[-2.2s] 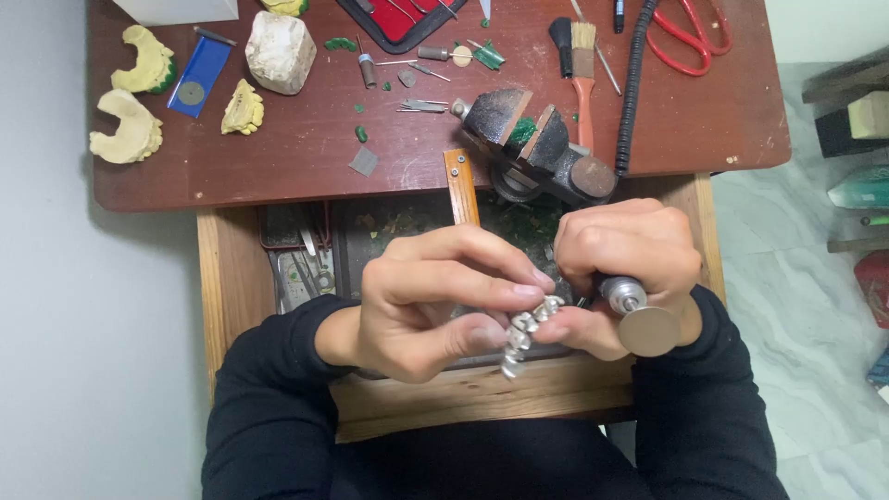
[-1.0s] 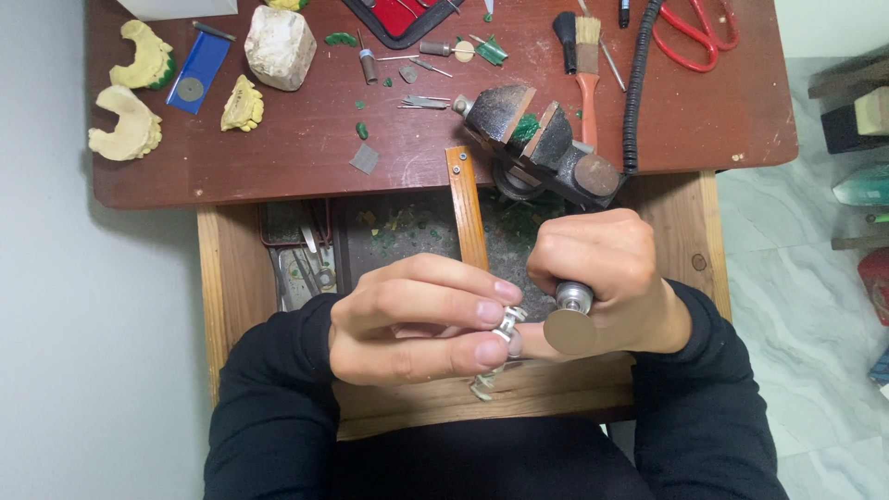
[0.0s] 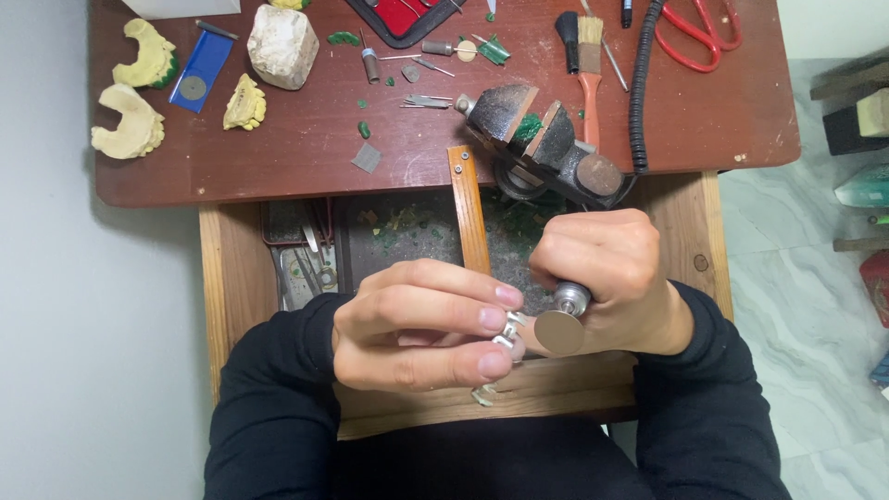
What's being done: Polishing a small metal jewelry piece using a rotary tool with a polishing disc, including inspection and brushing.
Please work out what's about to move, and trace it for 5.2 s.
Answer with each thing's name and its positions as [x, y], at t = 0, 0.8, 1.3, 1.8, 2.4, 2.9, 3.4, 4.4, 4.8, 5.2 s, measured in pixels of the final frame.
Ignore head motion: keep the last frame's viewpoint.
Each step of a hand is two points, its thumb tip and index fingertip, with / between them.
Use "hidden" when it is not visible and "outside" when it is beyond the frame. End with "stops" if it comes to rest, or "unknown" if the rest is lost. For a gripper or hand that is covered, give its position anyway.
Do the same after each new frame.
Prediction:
rotary tool with polishing disc: [571, 299] [566, 295] [572, 293] [563, 293] [565, 291] [564, 287] [573, 286] [584, 288] [569, 290] [595, 285]
left hand: [509, 346]/[500, 356] [513, 347]/[510, 361] [510, 348]/[506, 358] [510, 353]/[511, 362] [521, 347]/[513, 357] [514, 345]/[514, 356] [496, 341]/[513, 347] [510, 346]/[512, 356] [511, 347]/[518, 355] [496, 351]/[493, 351]
right hand: [506, 315]/[562, 291] [509, 325]/[553, 288] [503, 306]/[562, 287] [506, 311]/[555, 287] [511, 300]/[559, 284] [519, 274]/[562, 282] [536, 275]/[567, 281] [499, 284]/[577, 282] [518, 276]/[567, 285] [496, 304]/[576, 285]

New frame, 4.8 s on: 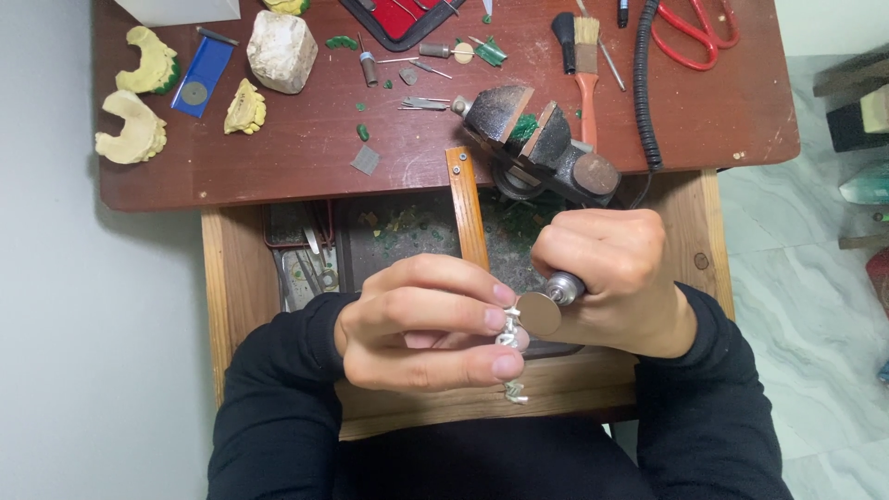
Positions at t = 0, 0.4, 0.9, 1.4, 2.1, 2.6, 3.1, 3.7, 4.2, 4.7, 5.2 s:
silver dental grill jewelry piece: [508, 340] [496, 342] [501, 327] [504, 338] [507, 341] [506, 342] [490, 306] [502, 294] stops
rotary tool with polishing disc: [564, 289] [590, 284] [571, 300] [564, 298] [564, 292] [565, 300] [578, 291] [574, 295] [568, 288] stops
left hand: [505, 345]/[512, 353] [490, 349]/[486, 349] [443, 329]/[481, 326] [492, 330]/[489, 331] [492, 328]/[492, 337] [492, 325]/[492, 334] [497, 324]/[487, 287] [505, 319]/[504, 288] [507, 319]/[499, 294] [506, 314]/[483, 297] [508, 312]/[484, 295]
right hand: [514, 275]/[562, 283] [491, 303]/[571, 284] [490, 318]/[550, 302] [499, 308]/[546, 305] [506, 313]/[547, 300] [499, 310]/[549, 307] [495, 308]/[560, 293] [491, 326]/[554, 296] [493, 328]/[557, 289] [499, 325]/[553, 287] [498, 330]/[551, 284]

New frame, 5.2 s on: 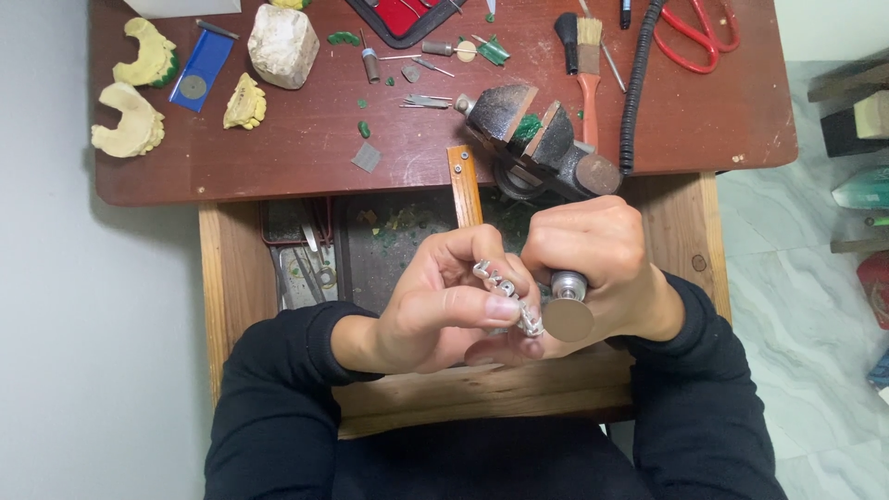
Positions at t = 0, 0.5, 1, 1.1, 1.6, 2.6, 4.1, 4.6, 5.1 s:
silver dental grill jewelry piece: [508, 290] [507, 290] [505, 282] [505, 283] [498, 281] [508, 296] [501, 304] [496, 313] [499, 315]
rotary tool with polishing disc: [568, 286] [572, 285] [570, 288] [564, 286] [576, 268] [567, 280] [561, 274] [558, 281] [565, 281]
left hand: [511, 313]/[487, 295] [509, 311]/[490, 290] [510, 301]/[487, 289] [509, 301]/[485, 291] [501, 303]/[478, 286] [517, 315]/[507, 280] [513, 323]/[498, 291] [502, 337]/[493, 302] [515, 335]/[496, 299]
right hand: [502, 330]/[554, 284] [488, 317]/[560, 285] [505, 316]/[550, 280] [502, 311]/[547, 280] [492, 300]/[566, 268] [486, 377]/[541, 281] [482, 369]/[546, 278] [480, 360]/[536, 290] [481, 368]/[545, 287]

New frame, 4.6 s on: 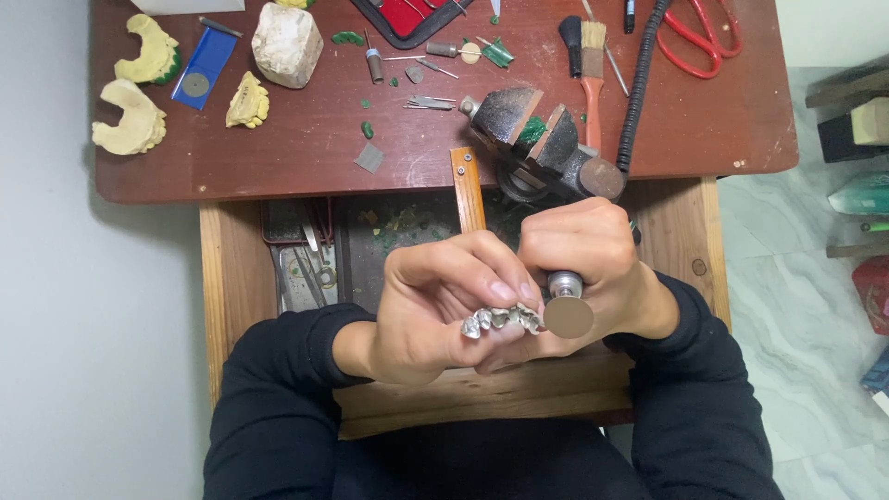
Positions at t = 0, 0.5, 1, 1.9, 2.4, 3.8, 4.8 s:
silver dental grill jewelry piece: [503, 317] [506, 318] [512, 307] [518, 303] [518, 305] [505, 307] [504, 351]
rotary tool with polishing disc: [564, 285] [571, 285] [563, 293] [565, 293] [569, 291] [597, 286] [557, 298]
left hand: [509, 340]/[500, 305] [521, 339]/[503, 302] [521, 327]/[519, 292] [522, 322]/[525, 289] [522, 324]/[528, 291] [507, 326]/[520, 288] [524, 357]/[507, 331]
right hand: [485, 363]/[541, 294] [486, 371]/[551, 290] [482, 366]/[554, 299] [489, 367]/[563, 292] [490, 362]/[567, 289] [507, 382]/[581, 285] [497, 303]/[552, 300]

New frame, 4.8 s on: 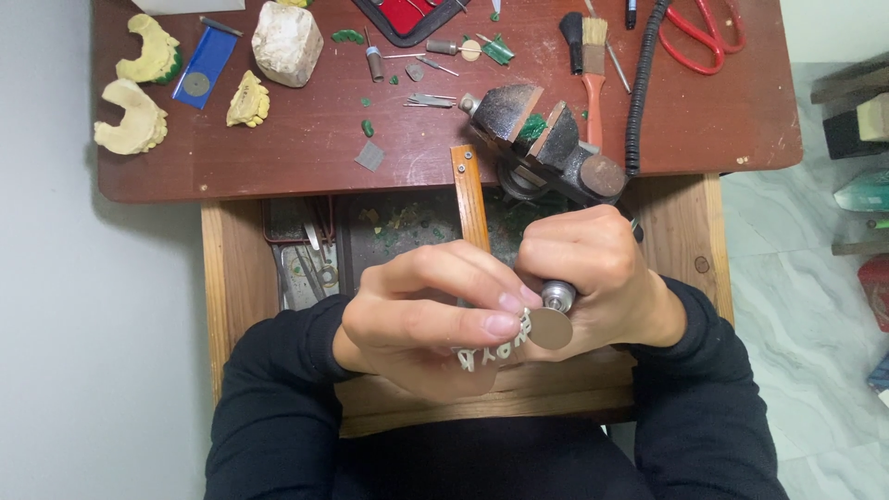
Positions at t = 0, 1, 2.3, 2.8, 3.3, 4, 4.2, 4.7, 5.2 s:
left hand: [523, 355]/[506, 329] [515, 355]/[507, 331] [523, 342]/[508, 332] [506, 350]/[503, 322] [492, 362]/[500, 340] [499, 353]/[499, 336] stops
right hand: [497, 301]/[552, 298] [514, 295]/[556, 297] [504, 300]/[558, 297] [495, 313]/[562, 298] [494, 302]/[558, 297] [491, 306]/[556, 297] [502, 296]/[557, 297] stops

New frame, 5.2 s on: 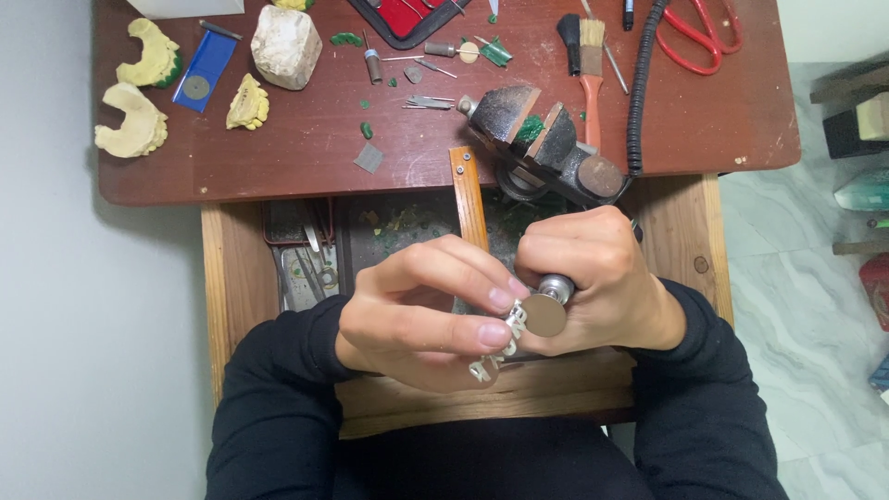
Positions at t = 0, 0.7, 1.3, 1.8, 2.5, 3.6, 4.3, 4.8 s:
silver dental grill jewelry piece: [507, 346] [486, 328] [493, 336] [495, 337] [492, 342] [501, 342] [497, 344] [481, 326]
rotary tool with polishing disc: [554, 289] [566, 295] [557, 293] [556, 294] [573, 287] [557, 292] [559, 296] [563, 288]
left hand: [502, 349]/[503, 335] [503, 338]/[485, 305] [505, 333]/[493, 317] [512, 330]/[494, 321] [500, 323]/[493, 321] [498, 349]/[489, 338] [480, 350]/[482, 342] [492, 330]/[465, 315]
right hand: [495, 296]/[545, 296] [476, 336]/[549, 300] [524, 283]/[548, 299] [517, 283]/[547, 299] [504, 294]/[568, 292] [500, 295]/[544, 301] [497, 300]/[553, 300] [520, 342]/[530, 276]

